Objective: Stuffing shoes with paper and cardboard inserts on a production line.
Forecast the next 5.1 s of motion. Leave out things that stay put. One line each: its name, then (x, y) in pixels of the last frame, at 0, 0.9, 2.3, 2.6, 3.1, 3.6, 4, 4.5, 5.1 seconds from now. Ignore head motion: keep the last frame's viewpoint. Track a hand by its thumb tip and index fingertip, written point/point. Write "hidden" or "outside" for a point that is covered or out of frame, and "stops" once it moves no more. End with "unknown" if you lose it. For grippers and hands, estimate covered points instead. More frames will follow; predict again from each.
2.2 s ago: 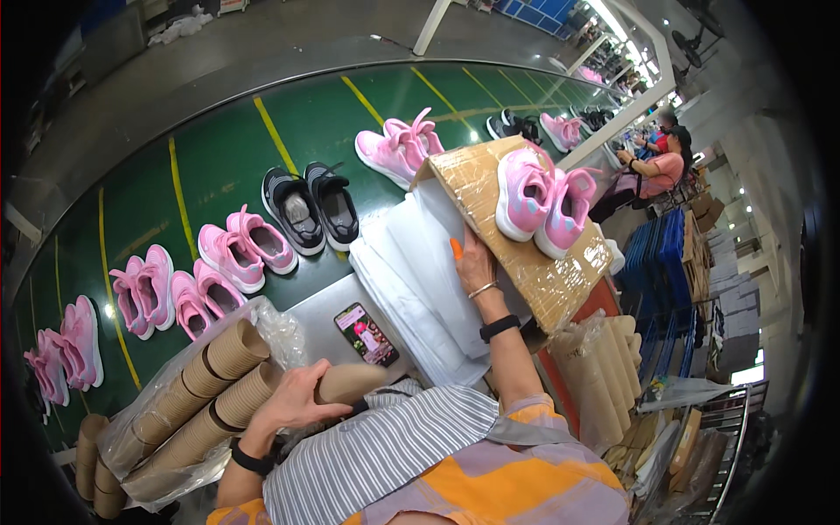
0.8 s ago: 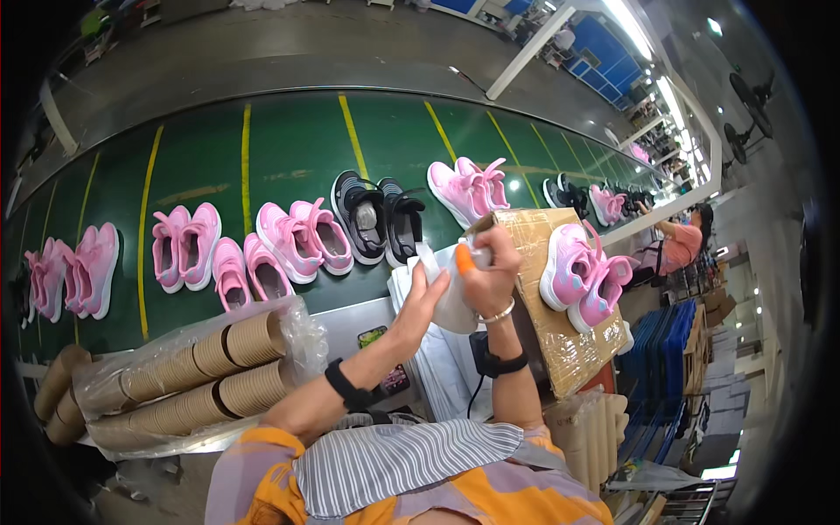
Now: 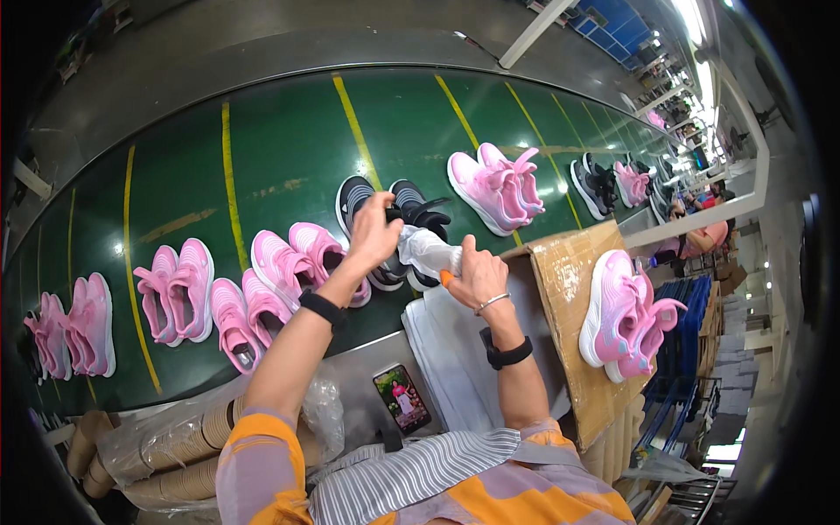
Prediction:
pair of pink sneakers: (176, 291) (176, 291) (180, 338) (133, 325) hidden hidden hidden hidden hidden
pair of pink sneakers with loose straps: (304, 262) (304, 262) (291, 281) (194, 307) (123, 351) hidden hidden hidden hidden
left hand: (399, 222)/(391, 198) (397, 239)/(399, 234) (192, 348)/(183, 331) (141, 339)/(133, 327) (115, 370)/(96, 333) outside unknown
right hand: (448, 272)/(470, 253) (439, 248)/(452, 236) (335, 334)/(345, 319) (257, 344)/(263, 330) (273, 312)/(265, 289) (485, 469)/(485, 460) (516, 462)/(520, 455) (584, 481)/(589, 479) (580, 488)/(582, 488)

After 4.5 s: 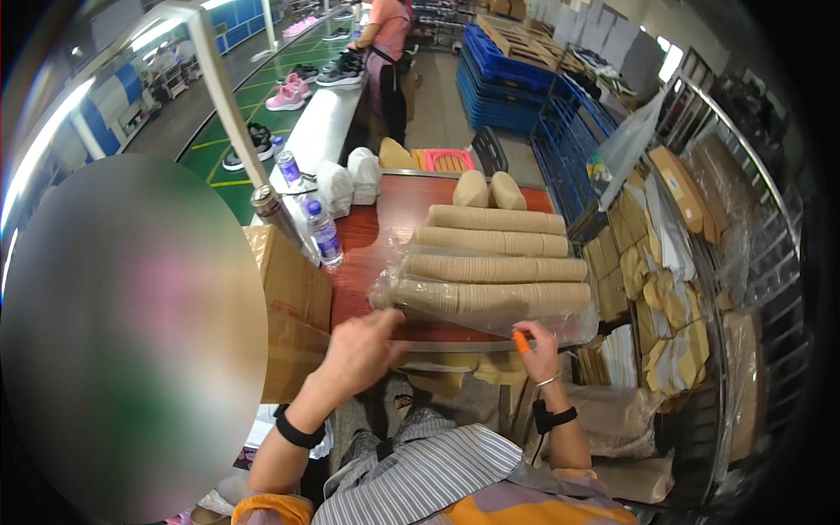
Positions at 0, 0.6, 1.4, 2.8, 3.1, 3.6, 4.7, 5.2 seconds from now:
small stack of cardboard inserts: hidden (572, 269) (572, 269) (562, 275) (557, 277) (567, 288) (351, 432) (228, 473)
left hand: (401, 351)/(398, 327) (547, 312)/(550, 295) (554, 309)/(556, 288) (551, 285)/(557, 263) (550, 286)/(555, 263) (552, 289)/(557, 267) (358, 434)/(303, 410) (201, 476)/(177, 481)
right hand: (515, 334)/(516, 326) (571, 301)/(573, 298) (553, 305)/(559, 302) (578, 283)/(576, 273) (563, 282)/(563, 272) (576, 282)/(579, 277) (338, 413)/(327, 401) (217, 455)/(214, 459)

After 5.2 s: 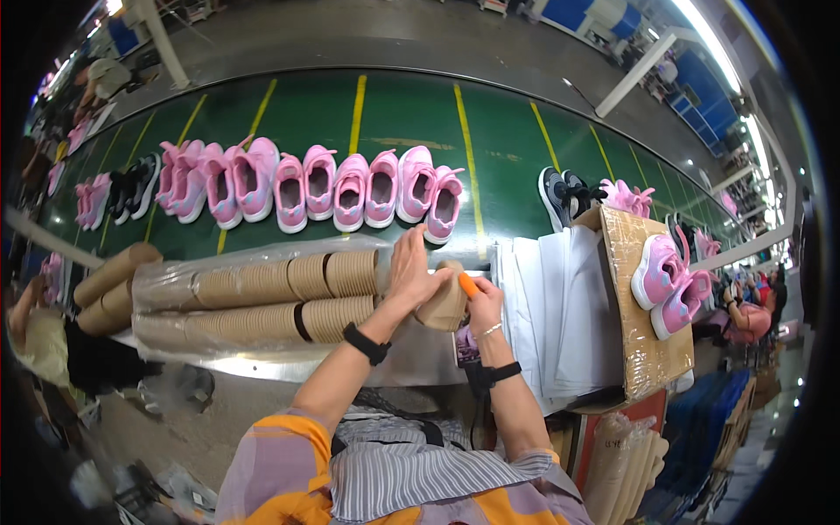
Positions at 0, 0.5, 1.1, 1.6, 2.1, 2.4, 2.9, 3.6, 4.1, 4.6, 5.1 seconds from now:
small stack of cardboard inserts: (444, 298) (433, 239) (420, 244) (379, 296) (379, 296) (379, 296) (379, 296) (379, 296) (379, 296) (370, 297) (365, 275)
white tissue paper sheet: hidden hidden (582, 276) (582, 276) (495, 190) (506, 200) (491, 218) (464, 212) hidden hidden hidden
left hand: (453, 275)/(426, 229) (462, 236)/(446, 184) (454, 250)/(451, 176) (406, 364)/(413, 352) (490, 250)/(485, 226) (471, 349)/(478, 322) (489, 223)/(488, 207) (455, 194)/(461, 177) (463, 200)/(466, 187) (362, 278)/(367, 261) (368, 290)/(392, 236)
right hand: (468, 287)/(462, 282) (468, 221)/(464, 223) (464, 226)/(462, 233) (573, 289)/(579, 284) (491, 210)/(510, 166) (512, 167)/(548, 136) (485, 200)/(507, 190) (463, 229)/(486, 215) (468, 224)/(484, 209) (385, 311)/(396, 317) (403, 286)/(396, 285)

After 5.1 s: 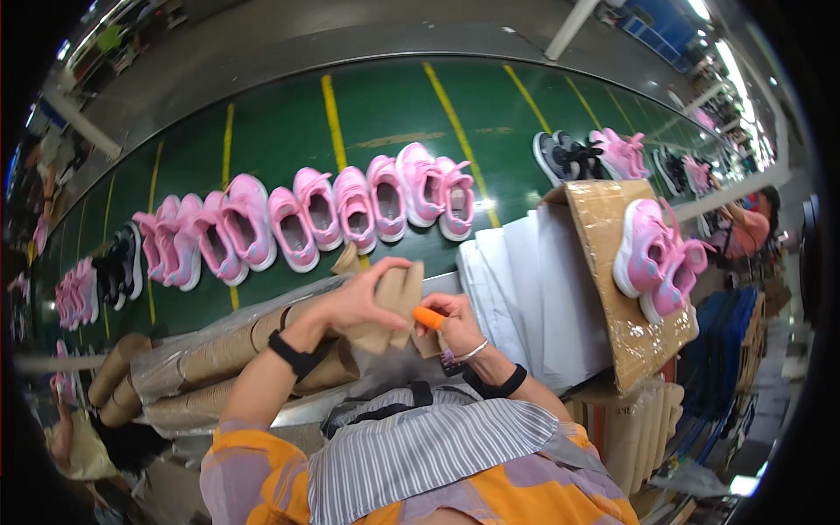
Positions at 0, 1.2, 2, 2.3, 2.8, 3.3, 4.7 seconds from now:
small stack of cardboard inserts: (387, 308) (382, 288) stops
white tissue paper sheet: hidden (535, 271) (477, 226) (473, 230) (428, 210) (451, 222) hidden
left hand: (397, 329)/(403, 265) (488, 274)/(492, 257) (476, 252)/(493, 237) (470, 237)/(480, 218) (426, 197)/(426, 183) (435, 184)/(443, 175) (448, 188)/(443, 179)
right hand: (426, 312)/(420, 313) (561, 261)/(571, 248) (472, 219)/(546, 183) (457, 219)/(476, 199) (426, 222)/(444, 186) (458, 210)/(471, 188) (432, 225)/(431, 210)

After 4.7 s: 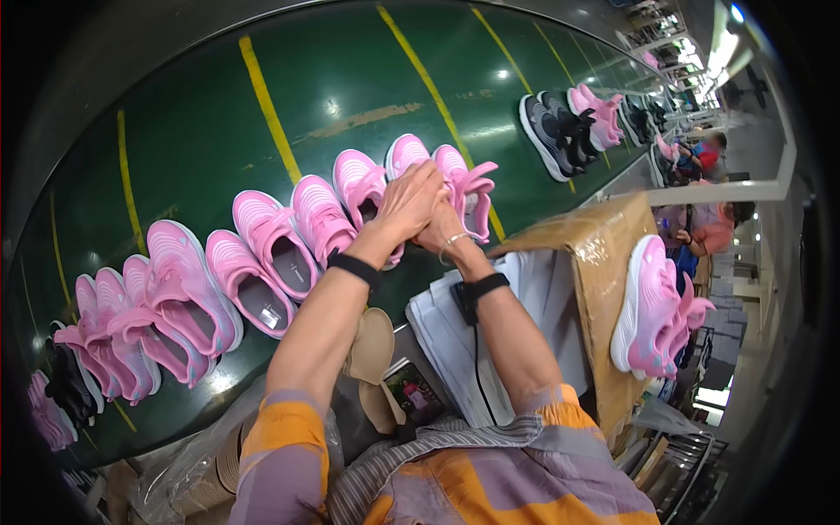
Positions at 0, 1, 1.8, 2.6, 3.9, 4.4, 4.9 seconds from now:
brown cardboard shoe insert: hidden (406, 343) (356, 413) (317, 450) hidden hidden hidden
white tissue paper sheet: hidden (499, 312) (439, 429) (420, 440) (414, 372) (400, 313) (399, 287)
left hand: (441, 199)/(435, 188) (404, 346)/(394, 344) (306, 429)/(323, 423) (300, 467)/(318, 469) (406, 394)/(378, 341) (361, 281)/(376, 271) (367, 248)/(365, 231)
right hand: (414, 233)/(408, 212) (511, 326)/(508, 312) (455, 408)/(471, 353) (464, 400)/(482, 355) (396, 375)/(442, 319) (407, 360)/(437, 312) (414, 301)/(437, 263)

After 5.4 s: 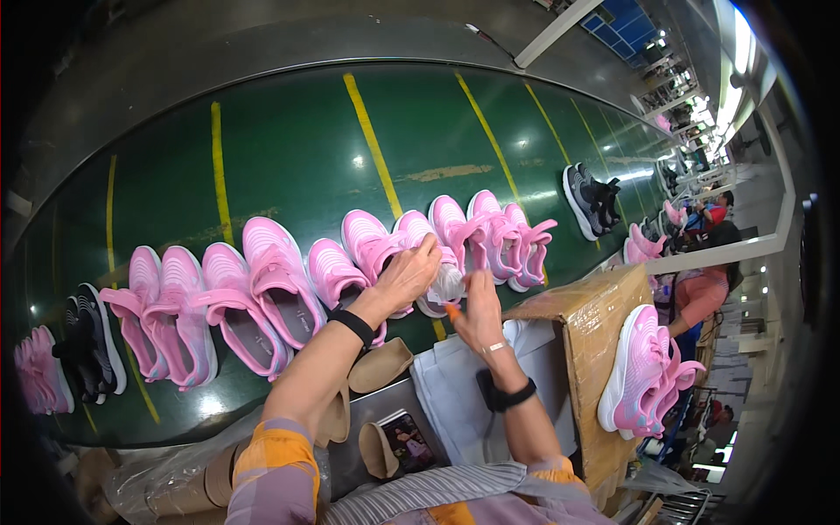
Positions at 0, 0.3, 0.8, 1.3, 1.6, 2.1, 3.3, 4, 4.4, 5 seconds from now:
pair of small pink sneakers: (434, 236) (434, 236) (452, 242) (335, 256) (257, 265) (260, 287) stops
pair of large pink sneakers: (262, 299) (262, 299) (270, 287) (122, 328) (62, 405) (90, 435) stops
brown cardboard shoe insert: (381, 365) (381, 365) (381, 365) (381, 365) (381, 365) (379, 333) (322, 506) hidden hidden hidden
white tissue paper sheet: hidden hidden hidden hidden hidden hidden (476, 369) (403, 406) (394, 358) (348, 353)
left hand: (438, 265)/(435, 259) (450, 272)/(447, 264) (306, 344)/(305, 323) (151, 402)/(136, 394) (88, 433)/(78, 427) (120, 435)/(110, 423) (309, 523)/(313, 522) (398, 473)/(406, 460) (369, 435)/(385, 421) (334, 403)/(318, 362)
right hand: (450, 304)/(467, 276) (434, 302)/(431, 277) (458, 267)/(472, 249) (344, 284)/(356, 252) (265, 291)/(268, 265) (403, 355)/(400, 350) (505, 362)/(520, 345) (399, 486)/(432, 477) (387, 520)/(513, 460) (316, 411)/(342, 348)

